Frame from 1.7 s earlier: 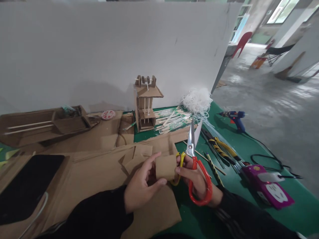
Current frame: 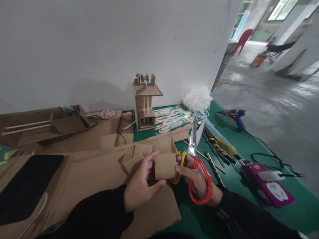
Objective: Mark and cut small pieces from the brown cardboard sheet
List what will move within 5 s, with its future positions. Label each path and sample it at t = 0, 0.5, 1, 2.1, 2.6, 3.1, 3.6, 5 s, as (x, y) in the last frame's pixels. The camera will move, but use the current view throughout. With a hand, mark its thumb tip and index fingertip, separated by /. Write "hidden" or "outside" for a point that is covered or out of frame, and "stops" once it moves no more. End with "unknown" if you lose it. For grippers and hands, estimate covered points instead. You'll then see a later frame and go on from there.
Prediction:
small cardboard square: (165, 167) (166, 167) (166, 163) (170, 175) (171, 176) (167, 171) (168, 170) (144, 150)
left hand: (166, 179)/(158, 152) (166, 181)/(158, 153) (160, 173)/(158, 152) (167, 187)/(160, 160) (169, 192)/(164, 161) (168, 186)/(158, 160) (165, 183)/(158, 160) (148, 156)/(144, 168)
right hand: (176, 167)/(179, 161) (176, 167)/(179, 161) (174, 170)/(173, 162) (174, 166)/(176, 163) (174, 169)/(173, 164) (173, 169)/(171, 159) (175, 168)/(173, 162) (188, 162)/(179, 163)

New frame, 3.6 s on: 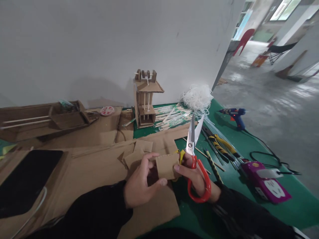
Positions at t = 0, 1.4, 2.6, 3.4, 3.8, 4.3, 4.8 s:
red and yellow scissors: (191, 155) (195, 155) (170, 176) (171, 176) (171, 175) (171, 181) (170, 182)
small cardboard square: (167, 167) (144, 145) (135, 148) (134, 147) (134, 147) (126, 154) (125, 158)
left hand: (165, 179)/(158, 156) (149, 151)/(144, 164) (138, 155)/(149, 165) (140, 153)/(151, 160) (143, 152)/(152, 159) (142, 153)/(145, 167) (143, 157)/(146, 162)
right hand: (174, 165)/(173, 158) (188, 159)/(179, 159) (173, 201)/(166, 188) (171, 194)/(170, 187) (170, 190)/(169, 186) (167, 199)/(172, 190) (164, 212)/(165, 190)

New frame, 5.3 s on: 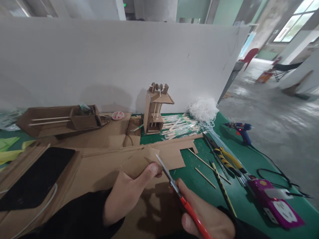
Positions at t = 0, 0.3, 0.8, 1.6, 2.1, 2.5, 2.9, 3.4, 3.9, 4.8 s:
small cardboard square: (139, 163) (139, 163) (139, 165) (140, 164) (140, 164) (141, 167) stops
left hand: (156, 163)/(159, 170) (156, 164)/(159, 171) (157, 165)/(159, 173) (156, 163)/(158, 173) (156, 163)/(159, 170) (158, 166)/(161, 172) (160, 168)/(164, 173) (160, 168)/(163, 175) (159, 167)/(159, 177) (158, 167)/(159, 176)
right hand: (179, 228)/(163, 195) (177, 224)/(164, 194) (173, 218)/(171, 201) (172, 211)/(174, 203) (170, 209)/(174, 203) (174, 217)/(168, 198) (172, 219)/(167, 199) (170, 213)/(169, 200) (170, 211)/(171, 203) (175, 216)/(166, 198)

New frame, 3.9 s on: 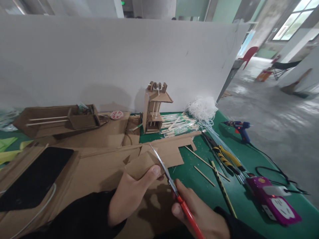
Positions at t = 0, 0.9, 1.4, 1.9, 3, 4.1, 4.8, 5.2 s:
left hand: (157, 166)/(158, 176) (157, 166)/(158, 175) (156, 165)/(159, 171) (156, 164)/(159, 170) (159, 167)/(160, 176) (160, 171)/(163, 175) (160, 170)/(163, 172) (161, 171)/(164, 176)
right hand: (169, 209)/(170, 202) (173, 215)/(165, 196) (170, 216)/(166, 199) (170, 208)/(168, 201) (169, 210)/(171, 202) (170, 206)/(170, 201) (167, 209)/(169, 203) (167, 207)/(172, 204)

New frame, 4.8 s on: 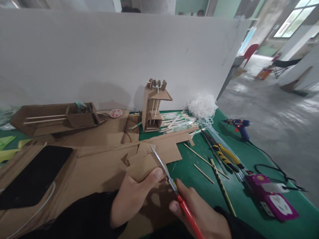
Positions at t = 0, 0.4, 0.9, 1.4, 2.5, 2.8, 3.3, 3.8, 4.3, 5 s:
red and yellow scissors: (175, 190) (176, 191) (183, 178) (204, 171) (198, 166) stops
small cardboard square: (143, 168) (144, 169) (134, 152) (133, 149) (126, 153) stops
thin cardboard slivers: hidden hidden (156, 176) (156, 176) hidden hidden hidden (161, 162) (162, 164) (164, 167)
left hand: (160, 168)/(162, 170) (161, 169)/(163, 174) (147, 154)/(149, 161) (122, 156)/(140, 143) (159, 176)/(158, 175) (156, 164)/(156, 168) (156, 160)/(158, 160) (159, 161)/(158, 162) (158, 160)/(158, 161) (157, 159)/(158, 160)
right hand: (166, 207)/(169, 201) (166, 204)/(172, 201) (176, 188)/(186, 194) (198, 178)/(207, 176) (166, 170)/(163, 168) (165, 170)/(164, 171) (169, 159)/(167, 160) (167, 166)/(164, 166) (164, 169)/(160, 170) (167, 164)/(165, 167)

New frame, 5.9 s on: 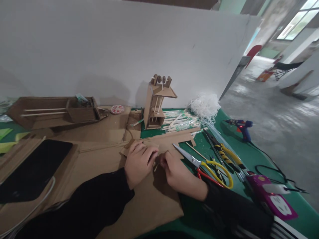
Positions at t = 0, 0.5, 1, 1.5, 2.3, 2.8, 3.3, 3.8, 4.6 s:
thin cardboard slivers: (158, 163) (163, 153) (165, 156) (163, 157) hidden hidden (168, 156) (168, 156) (163, 159)
left hand: (156, 153)/(157, 154) (162, 158)/(160, 158) (162, 161)/(165, 156) (158, 159)/(162, 162) (157, 153)/(156, 155) (159, 155)/(159, 157) (161, 159)/(162, 159) (161, 160)/(162, 162) (160, 159)/(163, 159)
right hand: (165, 164)/(162, 167) (164, 153)/(167, 155) (162, 158)/(164, 155) (164, 155)/(165, 154) (164, 170)/(160, 169) (167, 154)/(169, 154) (164, 155)/(167, 155) (162, 161)/(166, 157) (162, 161)/(157, 169)

